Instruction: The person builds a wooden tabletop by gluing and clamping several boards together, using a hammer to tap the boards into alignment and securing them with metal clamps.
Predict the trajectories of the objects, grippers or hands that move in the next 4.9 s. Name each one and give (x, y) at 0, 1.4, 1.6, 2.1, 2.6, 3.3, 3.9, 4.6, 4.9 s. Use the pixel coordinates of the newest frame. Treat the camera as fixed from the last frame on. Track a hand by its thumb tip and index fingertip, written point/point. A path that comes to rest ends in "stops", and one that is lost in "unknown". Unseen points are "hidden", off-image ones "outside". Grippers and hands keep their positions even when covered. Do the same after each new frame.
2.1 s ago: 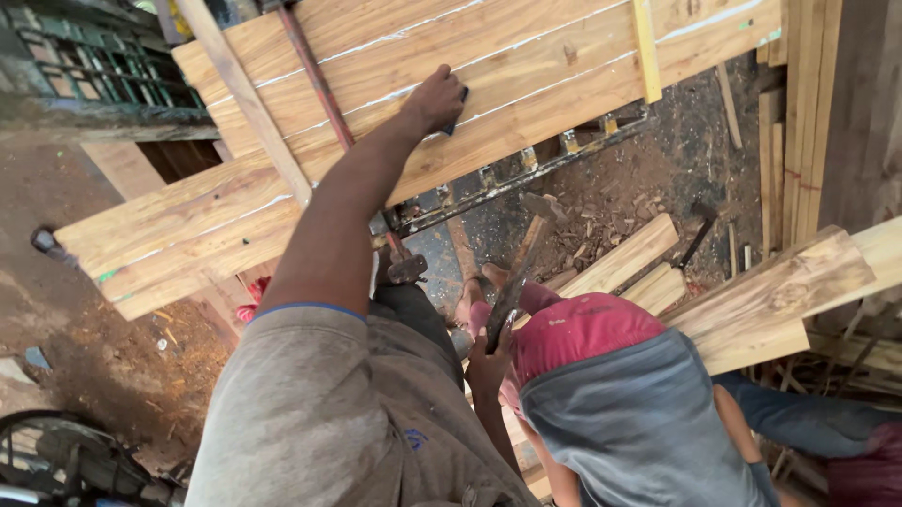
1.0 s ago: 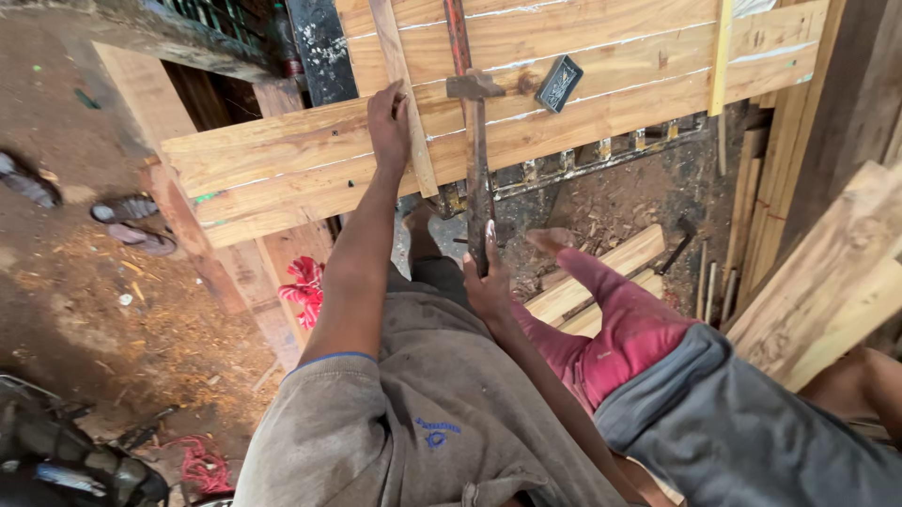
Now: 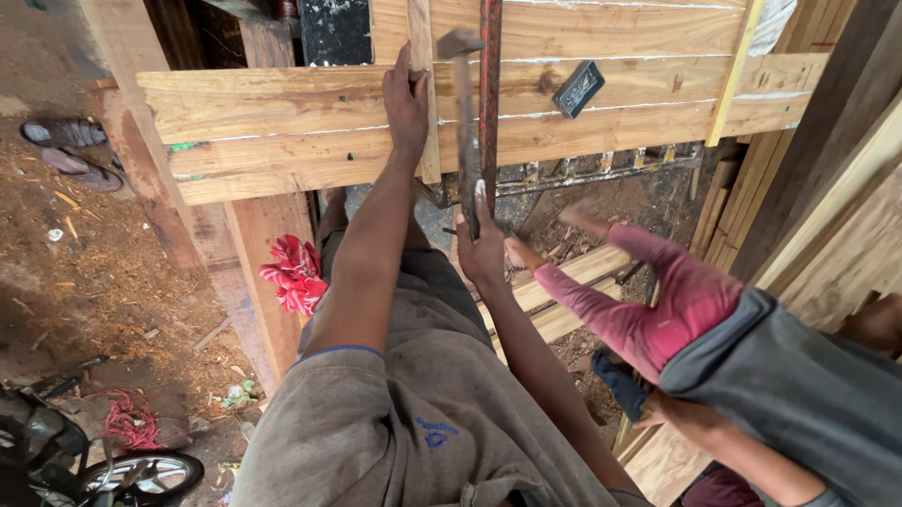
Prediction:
hammer with wooden handle: (467, 130) (501, 126) (456, 150) (453, 152) (541, 205) (591, 246) (539, 201) (497, 140) (462, 88)
left hand: (425, 76)/(405, 45) (390, 32)/(420, 22) (389, 35)/(419, 24) (384, 32)/(417, 15) (518, 49)/(523, 45) (586, 85)/(588, 82) (398, 65)/(396, 57) (418, 34)/(417, 10) (416, 30)/outside
right hand: (462, 220)/(476, 194) (474, 218)/(486, 201) (449, 225)/(465, 202) (441, 229)/(458, 205) (510, 271)/(526, 254) (565, 285)/(575, 275) (512, 265)/(532, 245) (473, 231)/(495, 209) (455, 182)/(475, 154)

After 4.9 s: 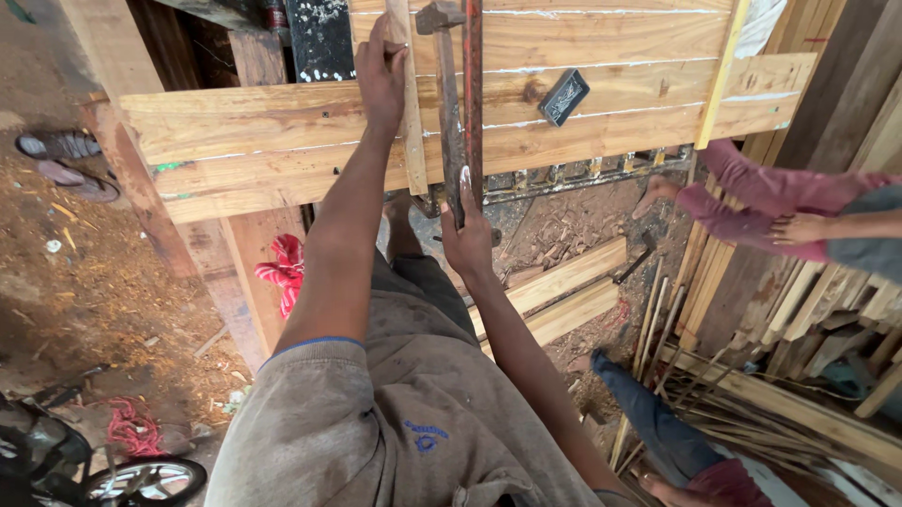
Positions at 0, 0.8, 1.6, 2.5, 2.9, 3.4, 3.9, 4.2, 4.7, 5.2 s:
hammer with wooden handle: (450, 113) (453, 99) (449, 112) (448, 115) (439, 126) (578, 187) (614, 249) (604, 246) (594, 236) (563, 213)
left hand: (403, 51)/(382, 14) (399, 43)/(366, 5) (311, 67)/(278, 32) (324, 72)/(286, 30) (324, 73)/(283, 30) (476, 51)/(474, 44) (549, 89)/(549, 78) (543, 93)/(540, 96) (515, 89)/(516, 85) (492, 123)/(496, 118)
right hand: (446, 206)/(464, 177) (448, 196)/(463, 167) (452, 195)/(466, 170) (438, 191)/(456, 167) (434, 212)/(454, 183) (532, 235)/(566, 224) (583, 280)/(587, 273) (574, 278)/(590, 271) (564, 266)/(582, 257) (528, 250)/(549, 236)

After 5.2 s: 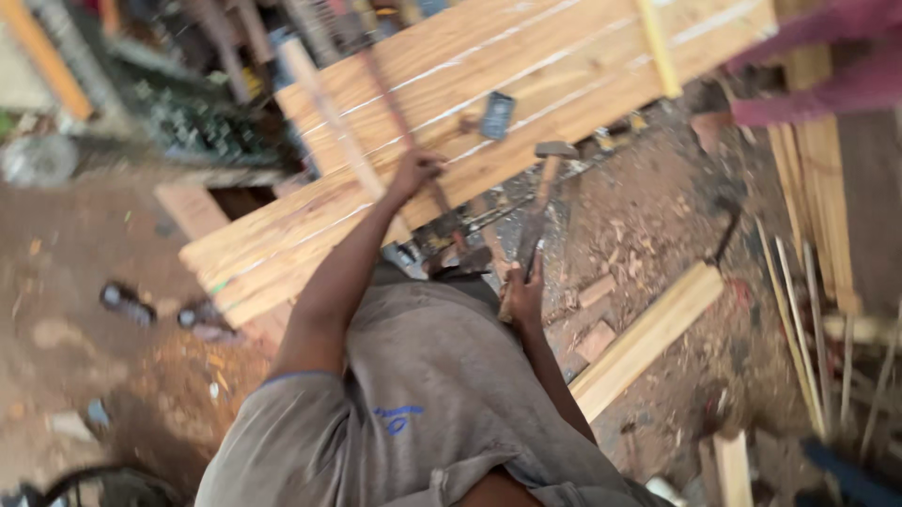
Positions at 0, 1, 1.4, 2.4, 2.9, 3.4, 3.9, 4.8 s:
hammer with wooden handle: (536, 223) (485, 199) (442, 166) (346, 138) (360, 127) (366, 116) (368, 123) (547, 202)
left hand: (444, 168)/(448, 162) (319, 96)/(314, 97) (319, 100)/(313, 98) (312, 100)/(306, 99) (271, 139)/(267, 139) (261, 143)/(241, 127) (261, 152)/(240, 135) (457, 112)/(456, 102)
right hand: (511, 267)/(534, 248) (476, 268)/(497, 239) (445, 249)/(462, 218) (378, 203)/(379, 167) (384, 192)/(391, 165) (392, 192)/(394, 165) (376, 192)/(389, 166) (531, 266)/(548, 246)

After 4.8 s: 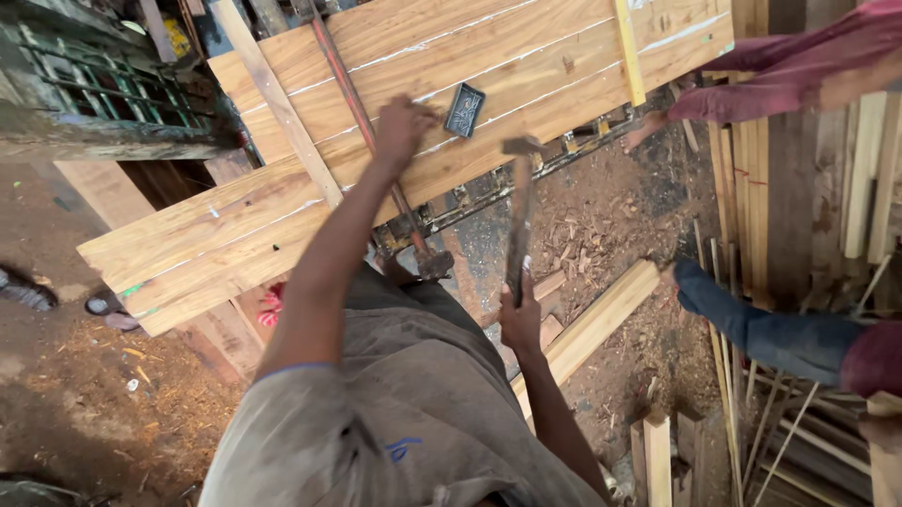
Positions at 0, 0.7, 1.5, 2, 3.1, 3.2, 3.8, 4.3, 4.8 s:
hammer with wooden handle: (519, 223) (558, 261) (558, 262) (557, 253) (302, 89) (291, 83) (269, 79) (291, 89) (274, 86)
left hand: (427, 126)/(426, 115) (457, 121)/(458, 122) (466, 127)/(464, 124) (465, 122)/(465, 120) (225, 47)/(220, 47) (228, 48)/(227, 50) (204, 74)/(183, 56) (136, 152)/(122, 139) (132, 148)/(114, 134)
right hand: (502, 288)/(518, 267) (536, 304)/(553, 289) (529, 312)/(548, 293) (532, 310)/(549, 290) (337, 183)/(352, 146) (332, 175)/(345, 141) (312, 145)/(324, 108) (328, 160)/(334, 129) (304, 160)/(310, 121)

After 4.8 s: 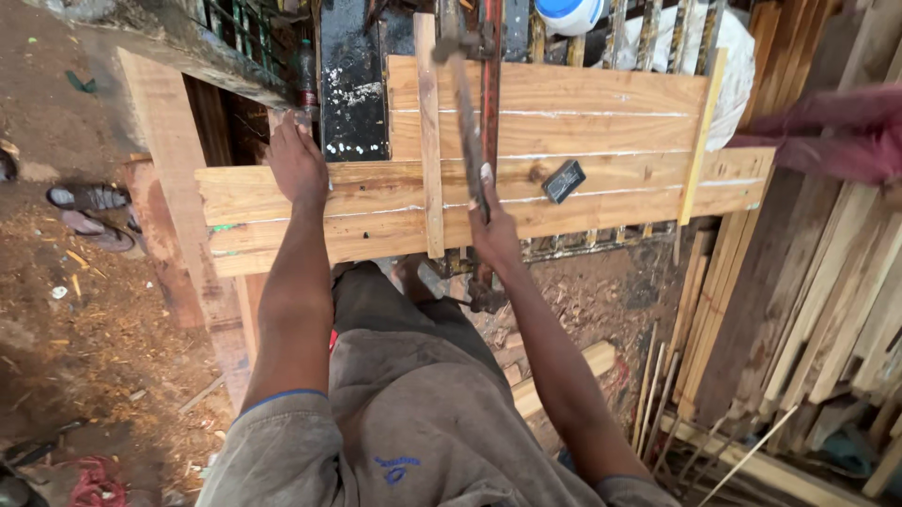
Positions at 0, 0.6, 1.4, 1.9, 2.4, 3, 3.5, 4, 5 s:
hammer with wooden handle: (468, 134) (507, 102) (469, 123) (468, 120) (478, 131) (535, 99) (519, 106) (524, 175) (629, 170)
red metal bar clamp: (490, 134) (490, 134) (490, 134) (490, 134) (490, 134) (490, 134) (490, 134) (490, 134) (470, 162)
left hand: (299, 132)/(288, 113) (299, 134)/(286, 114) (298, 132)/(285, 109) (302, 135)/(292, 115) (300, 136)/(284, 109) (303, 130)/(286, 106) (306, 130)/(287, 103) (325, 118)/(311, 99) (497, 289)/(491, 272)
right hand: (468, 205)/(482, 171) (477, 199)/(500, 169) (481, 206)/(490, 173) (473, 203)/(487, 172) (461, 209)/(482, 181) (488, 187)/(517, 164) (483, 196)/(508, 170) (500, 246)/(530, 216) (616, 220)/(652, 206)

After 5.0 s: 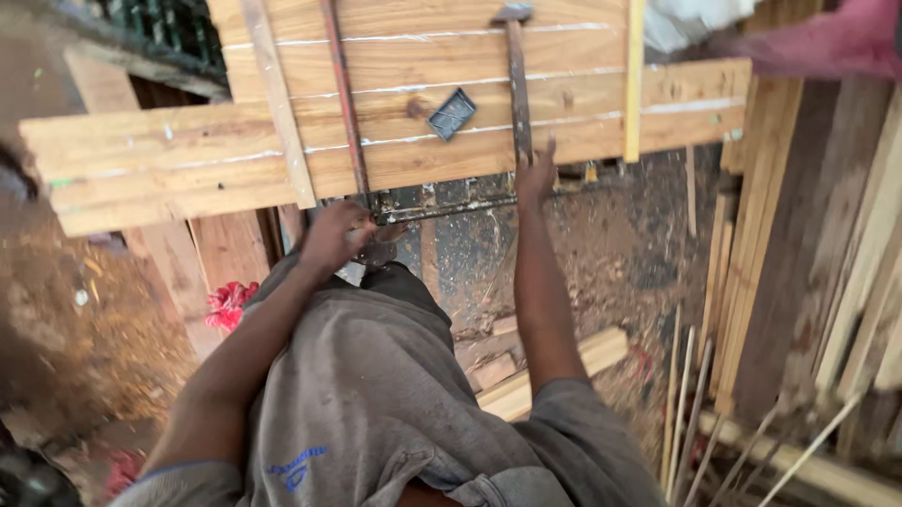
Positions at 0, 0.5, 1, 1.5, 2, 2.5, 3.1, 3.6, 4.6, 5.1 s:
red metal bar clamp: (347, 106) (348, 115) (351, 126) (352, 134) (347, 125) (349, 131) (344, 109) (336, 107) (324, 89) (354, 92)
left hand: (370, 229)/(364, 212) (406, 249)/(396, 240) (409, 260)/(399, 257) (405, 257)/(396, 254) (401, 265)/(388, 264) (403, 264)/(389, 266) (402, 246)/(391, 247) (396, 248)/(386, 247) (394, 238)/(380, 240) (416, 250)/(403, 252)
right hand: (521, 153)/(555, 131) (400, 237)/(391, 239) (382, 239)/(371, 242) (381, 248)/(371, 251) (365, 247)/(353, 252) (367, 246)/(353, 253) (363, 247)/(346, 253) (378, 286)/(360, 289) (425, 285)/(389, 279) (408, 232)/(380, 238)

